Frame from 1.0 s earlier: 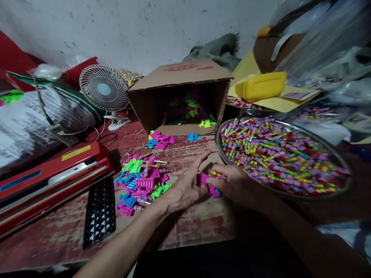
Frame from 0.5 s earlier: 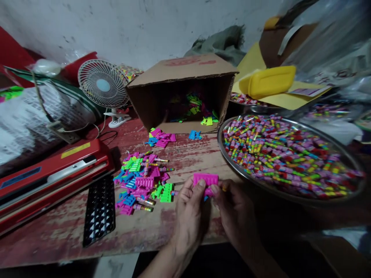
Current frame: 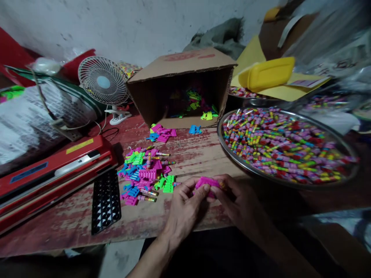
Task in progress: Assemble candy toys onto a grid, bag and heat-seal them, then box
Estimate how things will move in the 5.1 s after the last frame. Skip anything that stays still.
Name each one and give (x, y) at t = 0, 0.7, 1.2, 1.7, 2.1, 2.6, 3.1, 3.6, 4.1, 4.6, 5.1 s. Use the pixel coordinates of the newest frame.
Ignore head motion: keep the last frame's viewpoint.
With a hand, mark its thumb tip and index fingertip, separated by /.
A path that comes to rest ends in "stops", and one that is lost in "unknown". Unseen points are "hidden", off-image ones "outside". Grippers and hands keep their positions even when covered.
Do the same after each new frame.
pink plastic toy: (208, 186) (204, 192) (201, 197) (208, 197) (207, 200) (208, 197) stops
colorful candy stick: (223, 185) (227, 197) (216, 195) (220, 199) (219, 202) (226, 198) (225, 201) (225, 199) (224, 198) stops
left hand: (213, 186)/(212, 187) (211, 191)/(208, 196) (207, 195)/(205, 201) (215, 198)/(210, 206) (217, 200)/(213, 203) (216, 198)/(215, 202) (215, 198)/(213, 200) (215, 197)/(216, 204) (217, 196)/(213, 202) stops
right hand: (214, 189)/(212, 187) (228, 190)/(223, 195) (221, 193)/(218, 192) (224, 194)/(220, 201) (220, 197)/(219, 204) (219, 198)/(219, 202) (217, 200)/(219, 205) (219, 198)/(218, 202) (217, 195)/(218, 201) (218, 197)/(219, 202) (217, 195)/(215, 200)

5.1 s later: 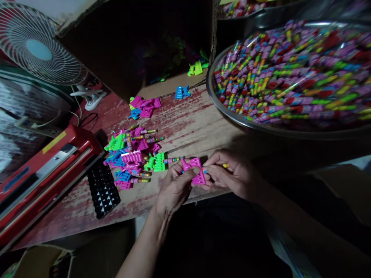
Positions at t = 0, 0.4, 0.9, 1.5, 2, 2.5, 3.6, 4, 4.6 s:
colorful candy stick: (216, 168) (218, 167) (215, 167) (215, 168) (212, 163) (208, 163) hidden hidden hidden
left hand: (206, 170)/(204, 173) (210, 171)/(206, 168) (204, 170)/(202, 169) (201, 169)/(203, 176) (197, 169)/(200, 164) (198, 172)/(202, 167) (196, 172)/(202, 168) (191, 172)/(199, 171) (193, 176)/(199, 170)
right hand: (208, 167)/(208, 172) (209, 167)/(211, 174) (207, 168)/(208, 174) (205, 168)/(207, 175) (214, 166)/(206, 162) (214, 169)/(204, 162) (202, 172)/(202, 170) (201, 171)/(203, 171) (202, 174)/(208, 175)

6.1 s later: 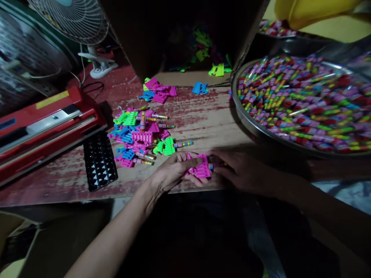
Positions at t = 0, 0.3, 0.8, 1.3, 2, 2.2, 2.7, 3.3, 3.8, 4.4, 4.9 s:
pink plastic toy: (199, 166) (203, 174) (203, 177) (201, 179) (177, 147) (160, 151) (114, 161) (123, 144) (134, 131) (131, 134) (124, 138)
colorful candy stick: (212, 166) (217, 173) (214, 176) (214, 178) (194, 157) (175, 164) (152, 165) (128, 165) (137, 149) (126, 149) (121, 152)
black plastic grid: (100, 161) (100, 161) (100, 161) (100, 161) (100, 161) (100, 161) (100, 162) (130, 175) (121, 180) (133, 185) (132, 186)
left hand: (210, 160)/(212, 169) (216, 170)/(213, 174) (215, 174)/(212, 178) (216, 175)/(213, 182) unknown
right hand: (214, 167)/(207, 158) (215, 176)/(206, 158) (217, 179)/(204, 163) (215, 178)/(199, 163) (200, 157)/(193, 158) (179, 164)/(171, 164) (124, 171)/(124, 176) (122, 161)/(127, 163) (132, 149)/(136, 147) (127, 148)/(131, 152) (123, 149)/(124, 152)

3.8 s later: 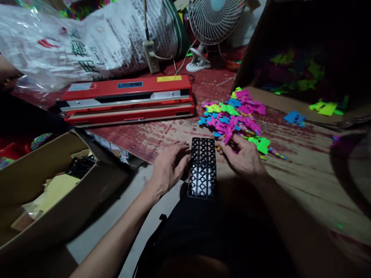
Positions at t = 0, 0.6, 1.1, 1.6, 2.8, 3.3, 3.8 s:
pink plastic toy: (230, 130) (222, 131) (211, 131) (204, 128) (221, 131) (204, 135) (202, 131)
colorful candy stick: (220, 147) (209, 141) (203, 142) hidden (206, 138) hidden hidden
black plastic grid: (203, 168) (206, 177) (205, 177) (206, 181) (205, 176) (202, 178) (210, 174)
left hand: (189, 156)/(189, 147) (204, 165)/(203, 149) (203, 165)/(203, 150) (209, 134)/(211, 129) (199, 155)/(196, 141) (197, 154)/(195, 138) (202, 142)/(204, 139)
right hand: (219, 145)/(218, 144) (212, 142)/(212, 146) (207, 140)/(204, 142) (206, 142)/(201, 145) (206, 138)/(206, 138) (201, 142)/(197, 143) (262, 152)/(255, 150)

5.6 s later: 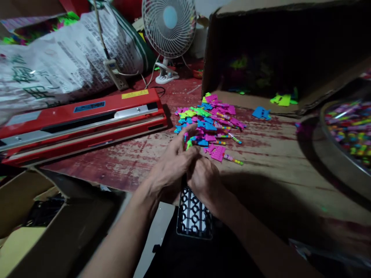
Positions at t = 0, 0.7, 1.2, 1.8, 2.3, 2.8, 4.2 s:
pink plastic toy: (186, 137) (188, 137) (191, 133) (191, 139) (190, 140) (189, 140) (167, 123)
black plastic grid: (195, 202) (203, 202) (203, 200) (199, 208) (204, 203) (205, 204) (183, 178)
green toy with candy stick: (190, 144) (192, 141) (195, 139) (196, 144) (195, 158) (191, 143) (168, 129)
pink toy with candy stick: (217, 153) (217, 153) (238, 158) (205, 164) (215, 165) (200, 147) (170, 152)
left hand: (204, 146)/(200, 126) (204, 132)/(195, 122) (208, 138)/(205, 123) (209, 143)/(204, 126) (204, 139)/(207, 128) (205, 143)/(202, 126) (180, 132)/(174, 113)
right hand: (188, 164)/(184, 158) (233, 160)/(232, 159) (241, 176)/(243, 179) (201, 175)/(194, 173) (201, 173)/(199, 178) (193, 180)/(184, 167) (223, 173)/(220, 176)

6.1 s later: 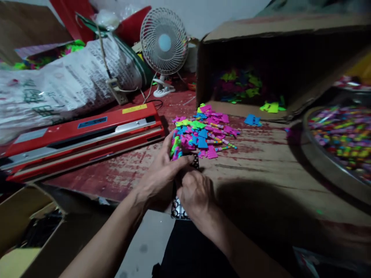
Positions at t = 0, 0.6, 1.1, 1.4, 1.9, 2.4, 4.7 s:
black plastic grid: (184, 189) (192, 188) (191, 190) (186, 194) (181, 194) (187, 185) (191, 197)
blue toy with candy stick: (202, 141) (202, 141) (208, 169) (202, 175) (193, 171) (174, 168) hidden
pink toy with candy stick: (210, 153) (210, 153) (210, 153) (210, 153) (210, 153) (210, 153) (199, 176)
left hand: (195, 156)/(178, 128) (188, 158)/(172, 130) (192, 158)/(177, 129) (192, 146)/(176, 129) (188, 147)/(178, 130) (181, 138)/(177, 129) (197, 151)/(181, 130)

